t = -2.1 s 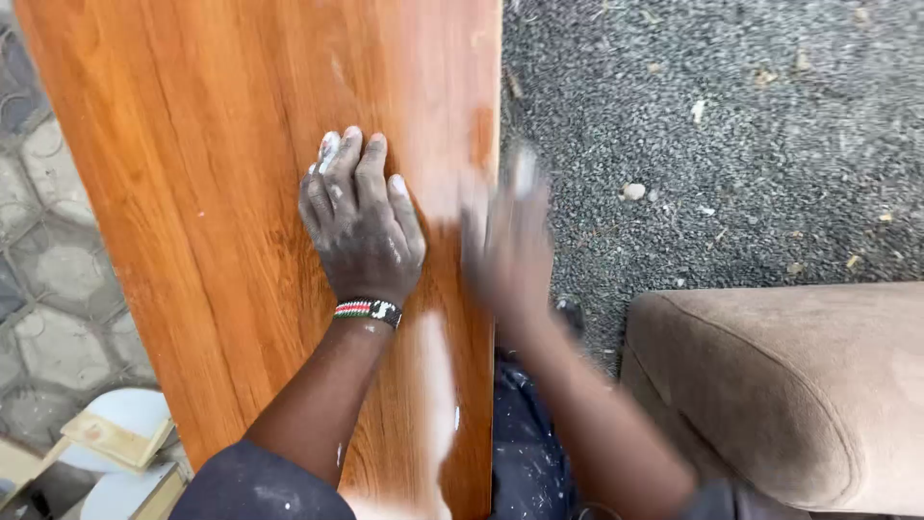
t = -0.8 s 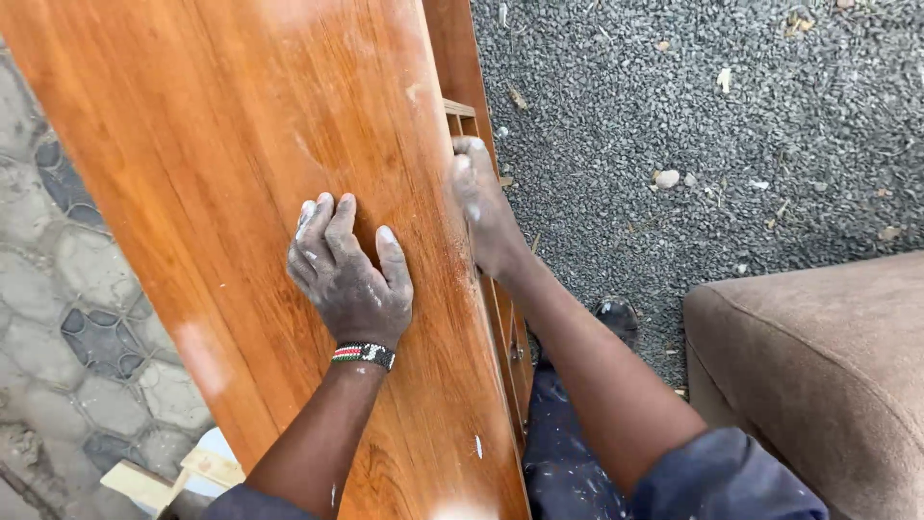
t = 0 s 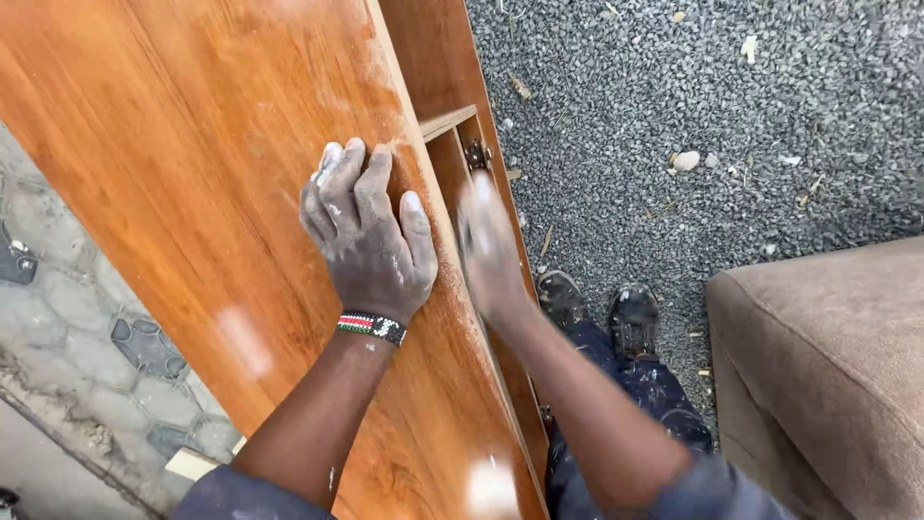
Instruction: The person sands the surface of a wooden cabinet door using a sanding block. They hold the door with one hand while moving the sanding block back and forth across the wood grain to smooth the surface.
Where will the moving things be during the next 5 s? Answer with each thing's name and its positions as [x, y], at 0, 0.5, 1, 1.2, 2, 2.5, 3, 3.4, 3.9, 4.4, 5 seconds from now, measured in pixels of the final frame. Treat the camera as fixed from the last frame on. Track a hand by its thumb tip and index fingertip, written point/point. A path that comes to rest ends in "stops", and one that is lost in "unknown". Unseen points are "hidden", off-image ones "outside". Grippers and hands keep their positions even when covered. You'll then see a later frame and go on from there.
folded grey sandpaper pad: [463, 243] [478, 304] [484, 347] [437, 213] [484, 270] [457, 190] [489, 298] [476, 277] [486, 329] [480, 327] [519, 363]
left hand: [408, 195]/[383, 152] [412, 191]/[387, 154] [407, 198]/[385, 162] [407, 197]/[385, 158] [411, 188]/[388, 150] [406, 195]/[387, 157] [408, 190]/[388, 152] [406, 189]/[385, 150] [400, 189]/[386, 156] [399, 185]/[383, 149] [379, 194]/[384, 153]
right hand: [480, 210]/[477, 176] [480, 304]/[485, 248] [490, 310]/[476, 293] [445, 142]/[433, 122] [440, 157]/[379, 187] [478, 140]/[453, 136] [506, 268]/[496, 244] [493, 241]/[474, 217] [506, 273]/[492, 300] [496, 270]/[482, 305] [441, 237]/[450, 225]

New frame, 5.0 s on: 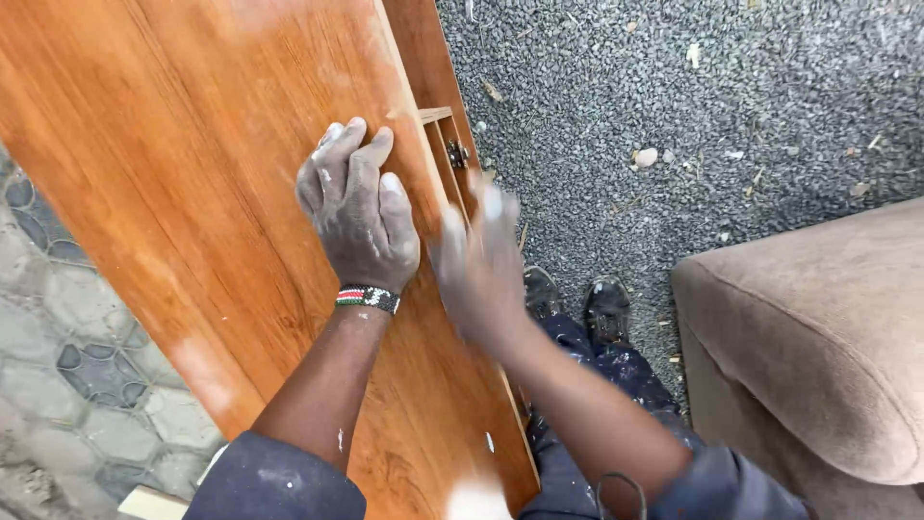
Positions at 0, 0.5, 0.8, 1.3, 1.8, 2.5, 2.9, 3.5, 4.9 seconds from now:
folded grey sandpaper pad: [517, 346] [546, 373] [572, 328] [510, 333] [506, 349] [475, 267] [484, 291] [480, 275] [475, 262]
left hand: [389, 176]/[392, 138] [425, 162]/[395, 138] [478, 252]/[450, 223] [430, 175]/[416, 263] [423, 175]/[418, 267] [436, 172]/[421, 267] [441, 173]/[422, 264] [447, 177]/[416, 271] [420, 166]/[414, 269]
right hand: [444, 222]/[454, 207] [540, 308]/[536, 335] [565, 310]/[571, 283] [487, 336]/[494, 291] [485, 355]/[486, 315] [455, 260]/[462, 222] [482, 292]/[481, 261] [462, 281]/[464, 246] [483, 280]/[474, 246]

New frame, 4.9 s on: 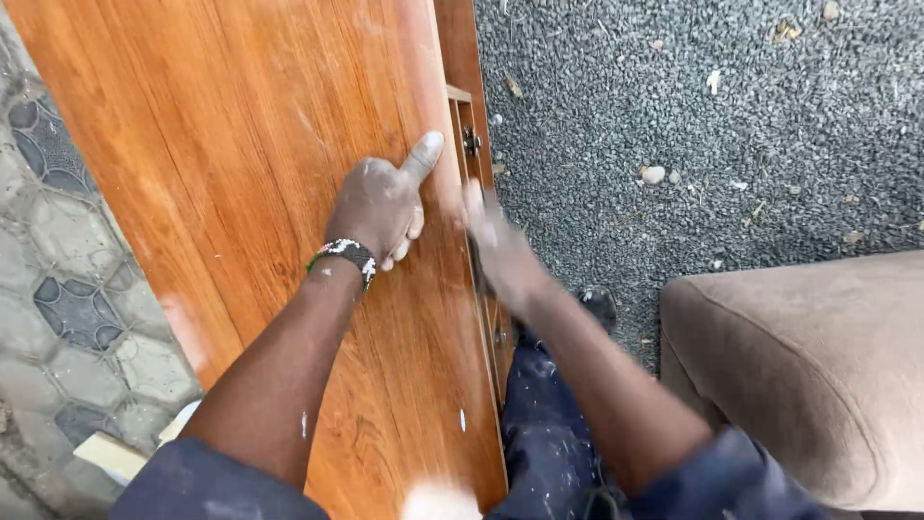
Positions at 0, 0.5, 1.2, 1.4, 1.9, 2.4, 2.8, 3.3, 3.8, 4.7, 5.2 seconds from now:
folded grey sandpaper pad: [475, 253] [467, 173] [476, 272] [470, 191] [484, 347] [483, 349] [479, 288] [480, 302] [498, 403] [500, 390] [498, 394]
left hand: [441, 139]/[417, 242] [434, 136]/[420, 241] [433, 134]/[411, 237] [431, 134]/[413, 236] [430, 249]/[422, 257] [424, 248]/[414, 256] stops
right hand: [480, 271]/[476, 236] [438, 228]/[451, 212] [468, 268]/[480, 238] [458, 134]/[471, 93] [487, 280]/[471, 254] [448, 337]/[481, 265] [450, 300]/[479, 236] [459, 300]/[483, 238] [470, 391]/[493, 322] [501, 325]/[440, 339] [500, 318]/[457, 322]

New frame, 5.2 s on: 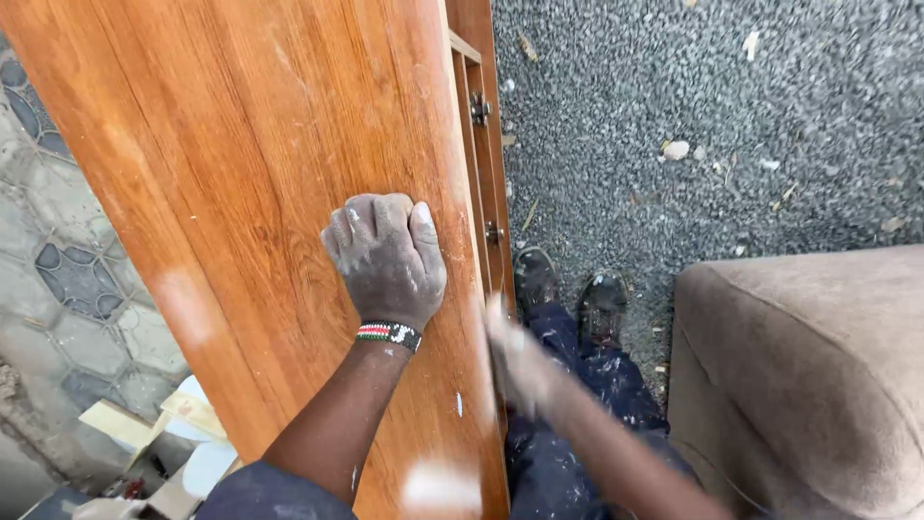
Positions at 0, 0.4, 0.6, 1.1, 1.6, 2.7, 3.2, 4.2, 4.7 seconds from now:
folded grey sandpaper pad: [498, 364] [477, 221] [483, 177] [506, 334] [508, 403] [509, 409] [533, 348] [487, 314] [480, 281]
left hand: [417, 205]/[406, 214] [413, 204]/[405, 217] [414, 203]/[405, 218] [449, 290]/[422, 262] [466, 302]/[421, 273] [458, 305]/[424, 273] stops
right hand: [502, 282]/[457, 288] [453, 141]/[463, 105] [463, 117]/[475, 88] [480, 346]/[490, 297] [498, 397]/[490, 370] [496, 412]/[492, 369] [504, 354]/[507, 319] [508, 267]/[489, 269] [486, 246]/[482, 250]

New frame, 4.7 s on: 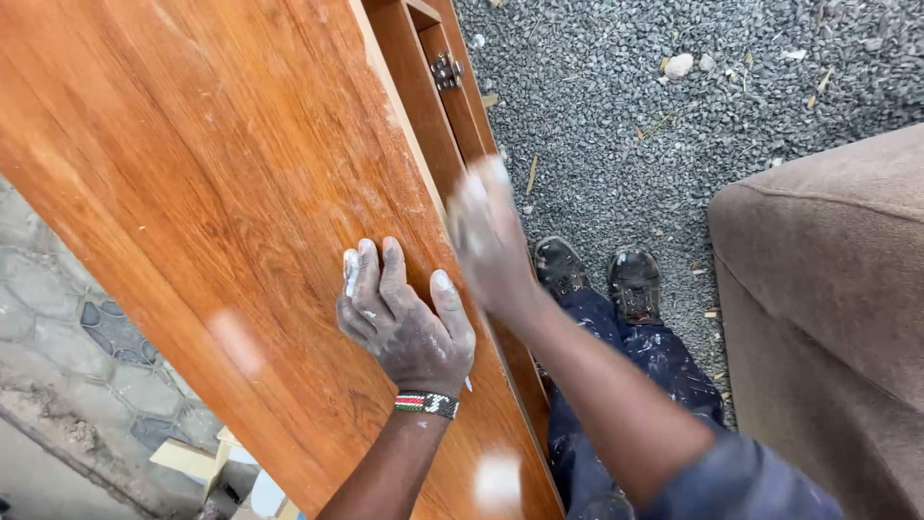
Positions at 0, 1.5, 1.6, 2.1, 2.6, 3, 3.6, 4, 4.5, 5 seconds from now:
folded grey sandpaper pad: [459, 238] hidden hidden [512, 364] [499, 336] [490, 310] [428, 177] [435, 162] [426, 124] [482, 304]
left hand: [435, 272]/[389, 242] [339, 226]/[339, 211] [333, 225]/[338, 212] [380, 238]/[363, 226] [386, 238]/[375, 224] [386, 240]/[377, 221] [389, 241]/[381, 227] [387, 246]/[380, 237] stops
right hand: [459, 197]/[456, 204] [433, 208]/[419, 179] [461, 328]/[485, 275] [506, 275]/[489, 263] [521, 275]/[500, 284] [498, 251]/[485, 227] [448, 151]/[437, 125] [437, 146]/[402, 179] [414, 58]/[393, 86] [456, 286]/[444, 290]

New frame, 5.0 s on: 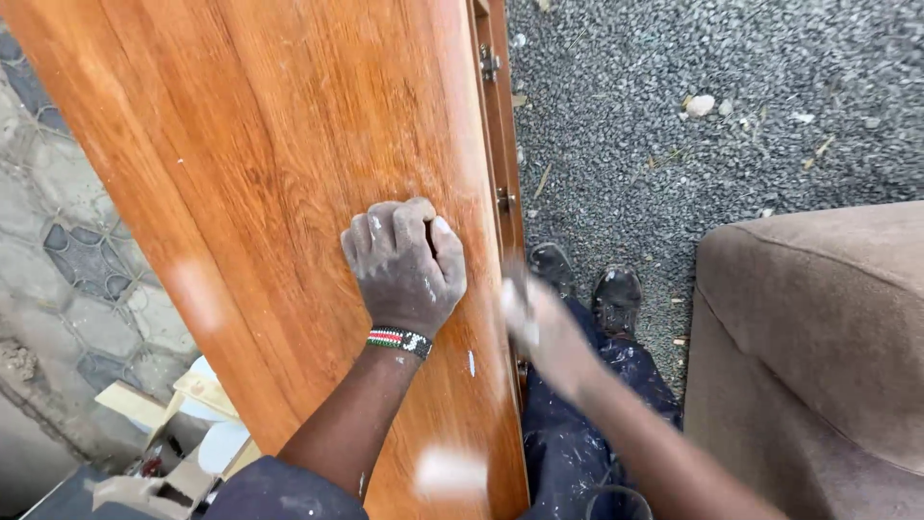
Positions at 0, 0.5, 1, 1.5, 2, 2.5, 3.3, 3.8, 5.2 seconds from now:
folded grey sandpaper pad: [517, 296] [512, 346] [509, 349] [515, 361] [614, 361] [600, 387] [534, 393] [521, 341] [513, 249]
left hand: [437, 226]/[428, 218] [434, 220]/[426, 223] [433, 221]/[427, 219] [428, 219]/[417, 217] [519, 344]/[522, 355] [442, 367]/[462, 401] [489, 271]/[455, 357] [489, 273]/[454, 365] [469, 261]/[450, 346]
right hand: [500, 275]/[477, 277] [471, 312]/[480, 271] [479, 339]/[492, 299] [513, 360]/[491, 328] [621, 329]/[614, 288] [600, 359]/[605, 347] [515, 389]/[514, 344] [510, 348]/[512, 311] [556, 170]/[459, 178]

